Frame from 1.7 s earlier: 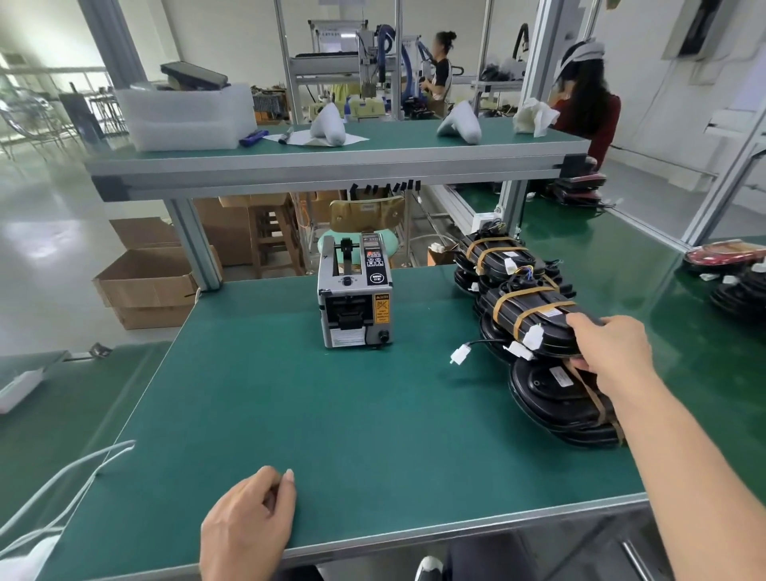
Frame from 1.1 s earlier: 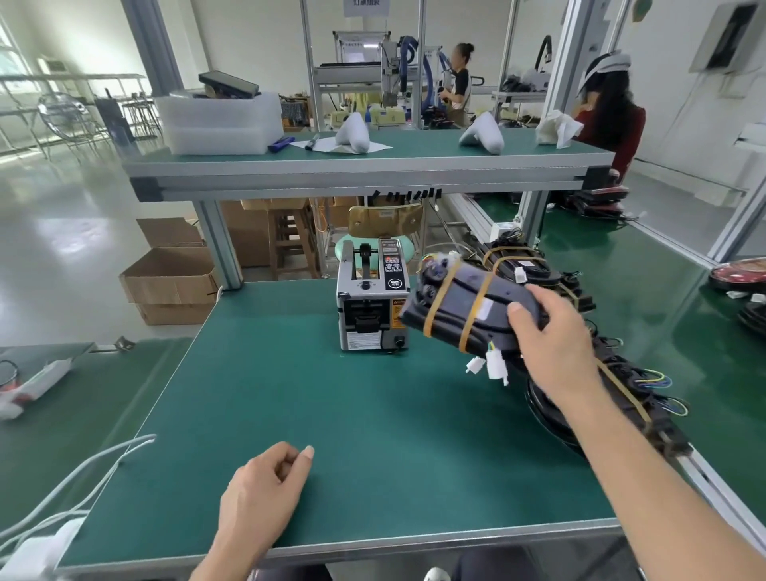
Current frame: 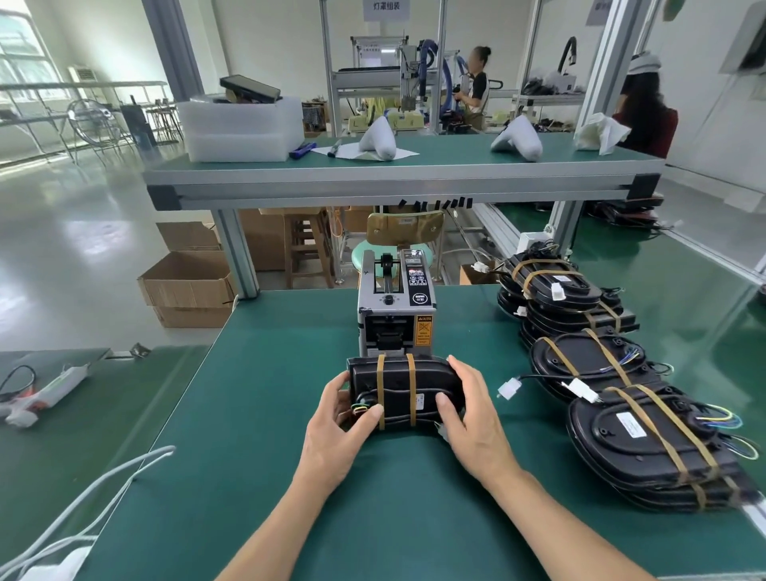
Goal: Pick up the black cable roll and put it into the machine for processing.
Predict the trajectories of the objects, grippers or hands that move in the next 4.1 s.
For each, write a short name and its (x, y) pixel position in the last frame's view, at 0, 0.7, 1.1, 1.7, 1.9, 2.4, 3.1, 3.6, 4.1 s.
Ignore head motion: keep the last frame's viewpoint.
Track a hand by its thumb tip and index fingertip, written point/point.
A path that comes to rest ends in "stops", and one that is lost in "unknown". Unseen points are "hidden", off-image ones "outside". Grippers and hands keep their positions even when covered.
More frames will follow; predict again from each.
black oval unit with cable and rubber bands: (403, 391) (404, 397) (385, 393) (386, 395) (387, 395) (386, 396) (387, 397) (387, 399) (383, 409)
left hand: (380, 409)/(356, 375) (376, 419)/(362, 380) (359, 405)/(346, 373) (361, 407)/(346, 373) (361, 408)/(346, 374) (362, 409)/(346, 375) (362, 410)/(345, 377) (361, 414)/(346, 377) (362, 424)/(348, 386)
right hand: (442, 393)/(449, 359) (436, 407)/(449, 373) (432, 364)/(428, 360) (402, 335)/(405, 335) (400, 334)/(405, 332) (396, 335)/(407, 332) (394, 333)/(404, 334) (397, 334)/(398, 332) (410, 340)/(401, 332)

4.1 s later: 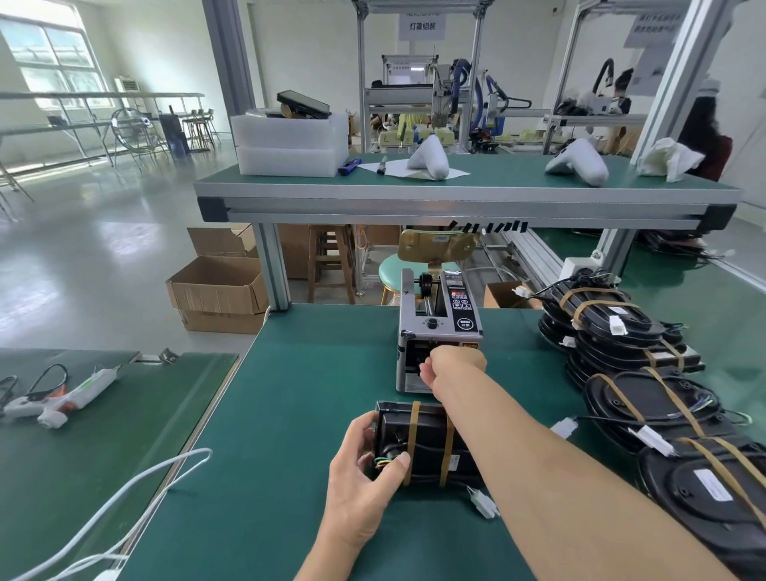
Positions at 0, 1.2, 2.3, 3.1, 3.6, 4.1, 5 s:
black oval unit with cable and rubber bands: (429, 444) (430, 455) (428, 466) (439, 459) (430, 466) (435, 472) (429, 474)
left hand: (406, 460)/(391, 416) (418, 469)/(401, 426) (434, 489)/(412, 442) (439, 490)/(412, 440) (417, 488)/(399, 442) (438, 525)/(399, 471) (435, 520)/(400, 467)
right hand: (452, 367)/(442, 358) (415, 394)/(417, 406) (417, 432)/(420, 453) (414, 429)/(431, 427) (444, 388)/(439, 396) (443, 368)/(446, 361) (429, 357)/(440, 360)

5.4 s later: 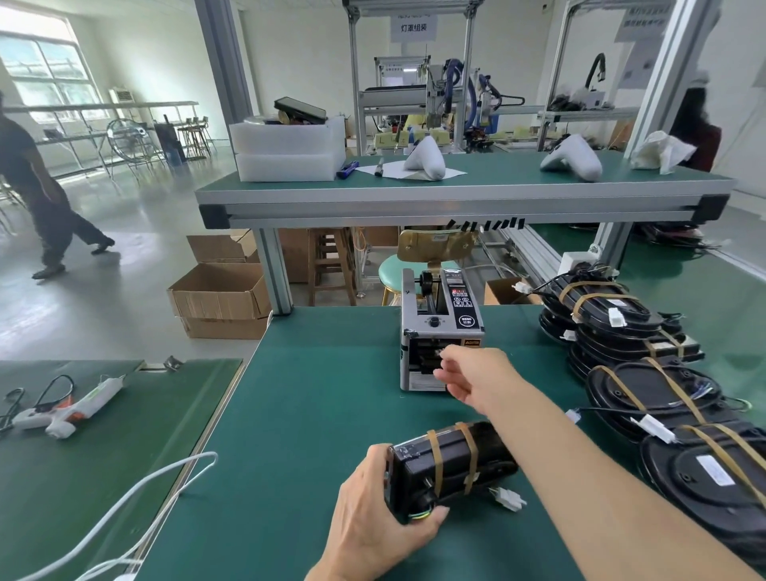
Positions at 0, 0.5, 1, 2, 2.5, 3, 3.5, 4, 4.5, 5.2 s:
black oval unit with cable and rubber bands: (449, 464) (454, 466) (453, 466) (453, 467) (451, 466) (451, 464) (450, 446) (410, 447) (436, 465) (428, 465)
left hand: (443, 512)/(408, 462) (442, 516)/(407, 464) (443, 516)/(407, 463) (443, 512)/(407, 465) (442, 511)/(407, 463) (439, 510)/(405, 463) (441, 497)/(408, 445) (427, 472)/(406, 447) (429, 499)/(410, 468) (424, 503)/(398, 498)
right hand: (442, 357)/(442, 357) (495, 426)/(494, 434) (489, 422)/(490, 436) (486, 424)/(490, 436) (478, 422)/(495, 416) (503, 414)/(489, 413) (495, 393)/(488, 400) (392, 433)/(418, 403) (463, 361)/(459, 366) (445, 358)/(439, 354)

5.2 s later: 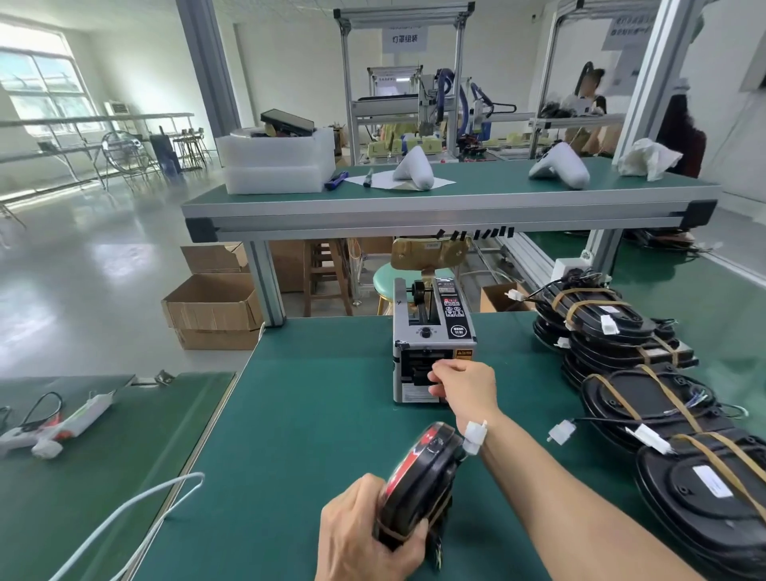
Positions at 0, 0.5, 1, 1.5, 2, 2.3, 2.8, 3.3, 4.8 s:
right hand: (438, 369)/(431, 366) (432, 368)/(434, 368) (423, 382)/(425, 385) (431, 430)/(436, 440) (432, 436)/(436, 449) (436, 438)/(438, 451) (435, 441)/(437, 450) (445, 442)/(446, 449) (451, 423)/(442, 419)

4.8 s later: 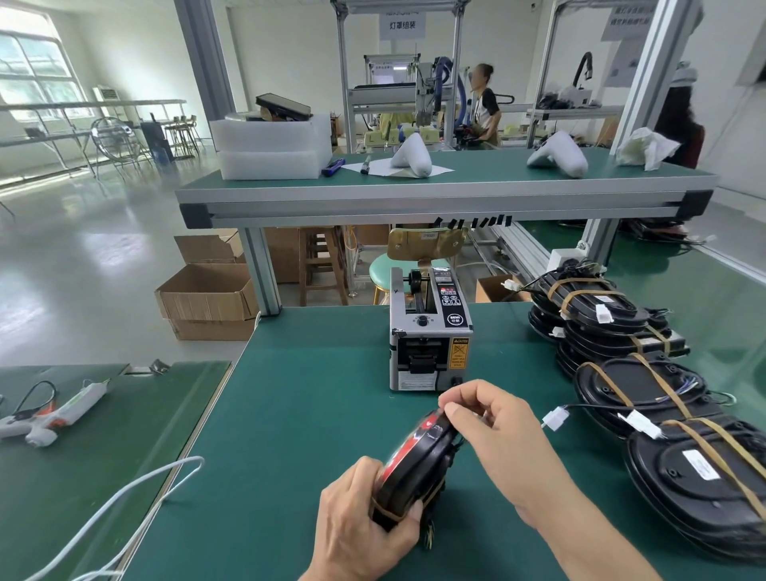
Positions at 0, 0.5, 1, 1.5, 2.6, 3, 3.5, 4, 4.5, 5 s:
black oval unit with cable and rubber bands: (414, 467) (409, 462) (401, 455) (407, 464) (423, 463) (422, 462) (429, 465) (419, 473) stops
left hand: (412, 502)/(384, 494) (411, 497)/(388, 488) (399, 487)/(380, 430) (399, 489)/(389, 454) (412, 499)/(398, 457) (412, 499)/(398, 457) (415, 502)/(399, 463) stops
right hand: (448, 409)/(439, 404) (438, 403)/(411, 410) (387, 434)/(392, 418) (386, 406)/(377, 405) (427, 361)/(432, 357) (427, 358)/(433, 357) (437, 375)/(434, 376) (430, 434)/(431, 441) stops

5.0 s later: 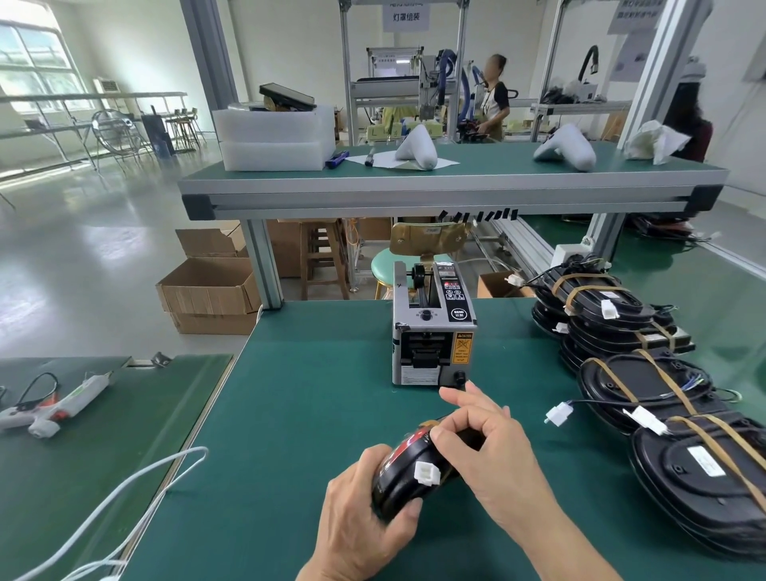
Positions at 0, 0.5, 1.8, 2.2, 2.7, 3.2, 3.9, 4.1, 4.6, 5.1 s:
black oval unit with cable and rubber bands: (420, 465) (419, 466) (431, 465) (436, 468) (437, 461) (432, 464) (428, 467) (433, 469) (441, 457) (442, 458)
left hand: (419, 497)/(402, 461) (419, 496)/(403, 459) (422, 493)/(410, 470) (429, 497)/(416, 470) (426, 488)/(411, 462) (429, 497)/(416, 467) stops
right hand: (434, 434)/(435, 440) (432, 435)/(440, 445) (436, 428)/(449, 397) (442, 364)/(438, 366) (437, 358)/(431, 348) (435, 356)/(437, 348) (429, 349)/(441, 352) (411, 380)/(410, 378) (456, 362)/(460, 375) (489, 402)/(487, 414)

